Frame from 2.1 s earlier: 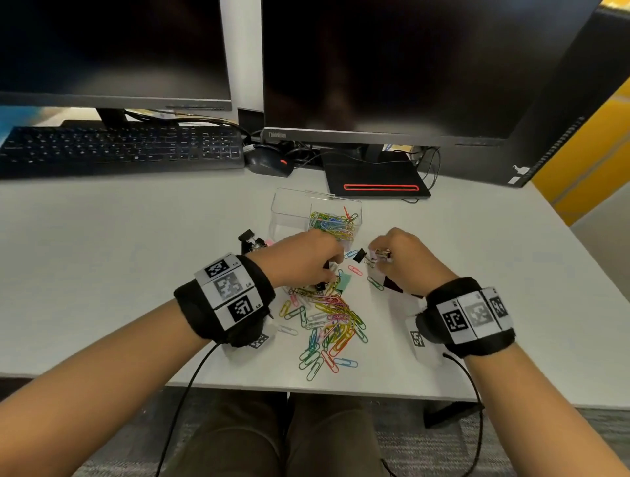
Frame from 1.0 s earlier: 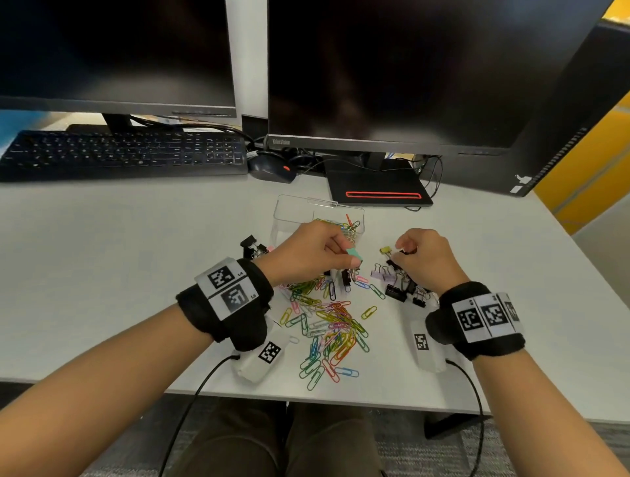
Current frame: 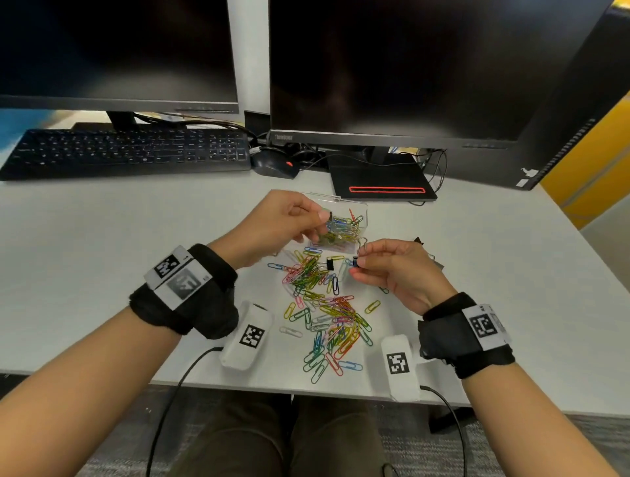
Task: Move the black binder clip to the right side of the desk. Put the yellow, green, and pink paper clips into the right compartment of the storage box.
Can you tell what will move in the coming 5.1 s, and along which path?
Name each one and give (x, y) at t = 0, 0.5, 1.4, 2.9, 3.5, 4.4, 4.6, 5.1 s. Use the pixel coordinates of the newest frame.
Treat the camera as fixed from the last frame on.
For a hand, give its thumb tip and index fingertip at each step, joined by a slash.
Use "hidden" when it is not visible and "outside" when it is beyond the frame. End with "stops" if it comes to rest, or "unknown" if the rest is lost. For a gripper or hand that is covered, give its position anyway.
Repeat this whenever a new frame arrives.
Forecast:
mint green binder clip: (296, 242) (268, 239) hidden (270, 260) stops
black binder clip: (355, 262) (345, 264) (415, 244) hidden hidden hidden hidden hidden
black binder clip: (330, 265) (330, 265) (331, 266) (242, 246) hidden hidden hidden hidden
bunch of yellow, green and pink paper clips: hidden hidden hidden hidden (338, 312) (340, 296) (342, 284) (344, 204)
left hand: (326, 214)/(325, 218) (274, 250)/(264, 237) (328, 266)/(338, 259) (235, 241)/(241, 236) (262, 308)/(265, 280) (294, 233)/(297, 183) (295, 222)/(300, 192) (293, 228)/(301, 199)
right hand: (358, 264)/(358, 255) (347, 261)/(352, 257) (421, 249)/(423, 240) (312, 282)/(305, 255) (351, 372)/(335, 277) (346, 296)/(337, 286) (347, 283)/(343, 274) (348, 203)/(345, 195)

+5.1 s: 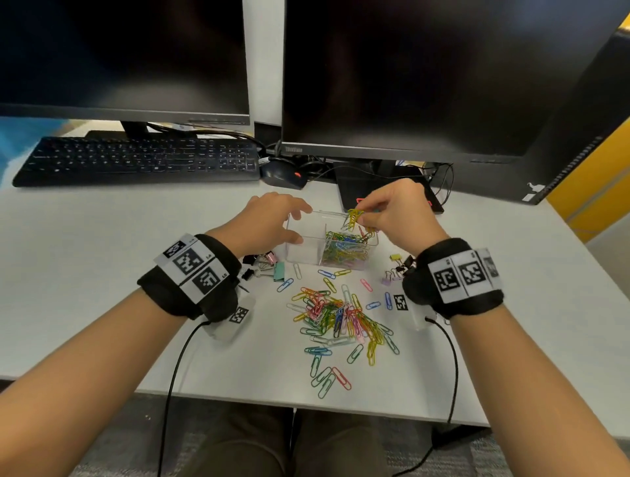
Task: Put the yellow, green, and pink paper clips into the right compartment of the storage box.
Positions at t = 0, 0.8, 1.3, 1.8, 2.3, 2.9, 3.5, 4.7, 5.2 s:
bunch of green and mixed-color paper clips: hidden hidden (341, 312) (330, 303) (360, 245) hidden hidden hidden hidden
bunch of pink and orange paper clips: hidden hidden hidden hidden hidden hidden hidden (335, 299) (368, 208)
left hand: (302, 240)/(310, 210) (303, 241)/(310, 211) (301, 241)/(309, 212) (302, 241)/(308, 212) (302, 241)/(309, 212) (302, 242)/(309, 212) (304, 284)/(301, 250) (310, 334)/(316, 289) (311, 304)/(322, 301)
right hand: (357, 217)/(355, 208) (331, 249)/(314, 254) (340, 331)/(323, 285) (334, 305)/(319, 301) (352, 255)/(348, 243) (368, 222)/(347, 213) (379, 309)/(376, 294) (338, 301)/(328, 301) (359, 214)/(353, 205)

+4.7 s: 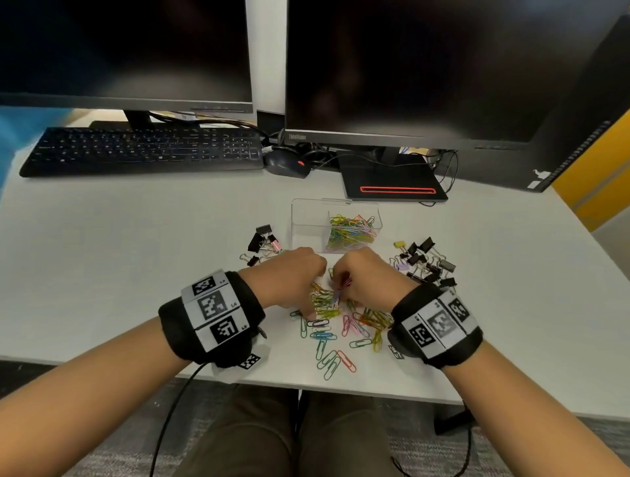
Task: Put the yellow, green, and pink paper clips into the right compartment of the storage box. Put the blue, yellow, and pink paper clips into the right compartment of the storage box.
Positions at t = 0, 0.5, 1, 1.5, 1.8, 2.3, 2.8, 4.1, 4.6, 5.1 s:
bunch of pink and orange paper clips: (340, 285) (373, 194) (353, 220) hidden hidden hidden hidden hidden hidden hidden
bunch of green and yellow paper clips: (323, 298) (333, 292) (330, 288) (369, 203) (354, 219) hidden hidden hidden hidden hidden
bunch of blue, yellow and pink paper clips: hidden hidden hidden hidden hidden hidden (339, 298) (365, 269) (356, 192) (369, 211)
left hand: (315, 319)/(321, 276) (316, 290)/(327, 287) (318, 284)/(326, 285) (361, 205)/(362, 198) (353, 212)/(354, 200) (309, 223)/(315, 191) (299, 293)/(299, 271) (323, 307)/(339, 284) (317, 223)/(316, 213) (315, 234)/(308, 189)
right hand: (343, 287)/(333, 287) (363, 200)/(358, 191) (364, 231)/(359, 191) (376, 227)/(383, 185) (385, 243)/(392, 199) (369, 317)/(360, 294) (350, 306)/(322, 282) (363, 276)/(360, 265) (350, 193)/(347, 185) (365, 212)/(358, 199)

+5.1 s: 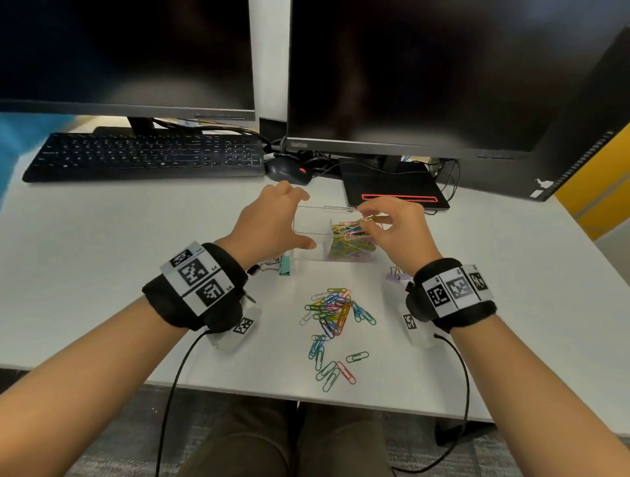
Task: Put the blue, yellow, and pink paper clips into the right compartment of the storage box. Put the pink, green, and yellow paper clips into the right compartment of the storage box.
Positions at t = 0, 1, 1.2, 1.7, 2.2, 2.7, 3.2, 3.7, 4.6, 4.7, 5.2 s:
bunch of blue, yellow and pink paper clips: (370, 220) (353, 229) hidden hidden hidden hidden hidden hidden hidden hidden hidden
bunch of yellow and orange paper clips: hidden hidden hidden (340, 311) (335, 309) (328, 303) (361, 265) (361, 226) hidden hidden hidden
bunch of green and blue paper clips: hidden hidden hidden hidden hidden (309, 307) (315, 302) (321, 303) (362, 216) (363, 226) hidden
left hand: (316, 243)/(308, 197) (310, 236)/(312, 199) (311, 236)/(312, 199) (337, 323)/(312, 285) (330, 336)/(309, 299) (297, 351)/(302, 295) (307, 310)/(317, 293) (313, 303)/(318, 295) (362, 214)/(357, 212) (360, 217)/(359, 212) (303, 296)/(293, 275)
right hand: (365, 221)/(359, 207) (379, 245)/(362, 224) (380, 244)/(365, 223) (341, 331)/(343, 296) (345, 343)/(324, 279) (337, 307)/(330, 301) (365, 272)/(368, 272) (362, 224)/(362, 218) (394, 240)/(395, 240) (391, 248)/(393, 242) (349, 321)/(347, 302)

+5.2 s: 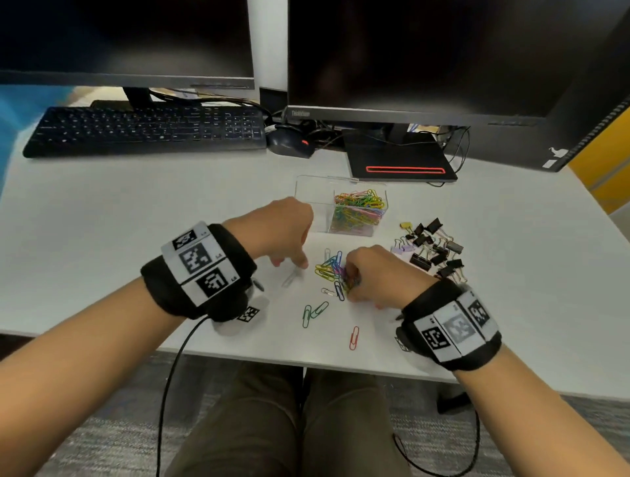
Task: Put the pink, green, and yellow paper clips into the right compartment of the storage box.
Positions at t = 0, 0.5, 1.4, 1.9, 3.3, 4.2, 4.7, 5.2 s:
bunch of multicolored paper clips: (340, 272) (332, 263) (349, 257) (367, 187) hidden hidden hidden hidden
left hand: (306, 267)/(296, 246) (306, 268)/(315, 260) (270, 268)/(285, 259) (287, 260)/(296, 273) (319, 281)/(340, 238) (329, 260)/(330, 261) (367, 185)/(365, 184) (304, 283)/(302, 258)
right hand: (352, 291)/(351, 273) (321, 301)/(322, 258) (351, 259)/(358, 262) (364, 187)/(369, 184) (360, 270)/(344, 273) (374, 186)/(367, 175) (409, 187)/(401, 181) (357, 343)/(343, 266)

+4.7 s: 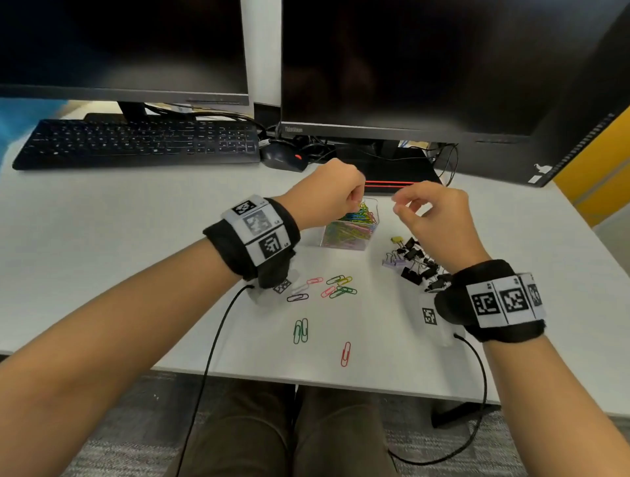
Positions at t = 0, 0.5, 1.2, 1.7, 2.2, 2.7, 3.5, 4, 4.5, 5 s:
bunch of pink, green and yellow paper clips: (340, 288) (336, 289) (339, 286) (333, 279) (356, 209) hidden hidden hidden hidden hidden
left hand: (358, 201)/(357, 200) (296, 299)/(294, 273) (313, 299)/(313, 255) (299, 291)/(305, 273) (306, 278)/(319, 268) (301, 279)/(306, 275) (349, 200)/(351, 201) (326, 250)/(315, 236) (322, 292)/(335, 268) (310, 278)/(312, 260)
right hand: (399, 203)/(391, 198) (348, 360)/(335, 280) (341, 300)/(330, 274) (349, 279)/(344, 281) (363, 202)/(359, 205) (383, 191)/(381, 184) (350, 288)/(348, 288) (364, 236)/(362, 242) (332, 313)/(346, 296) (344, 303)/(346, 302)

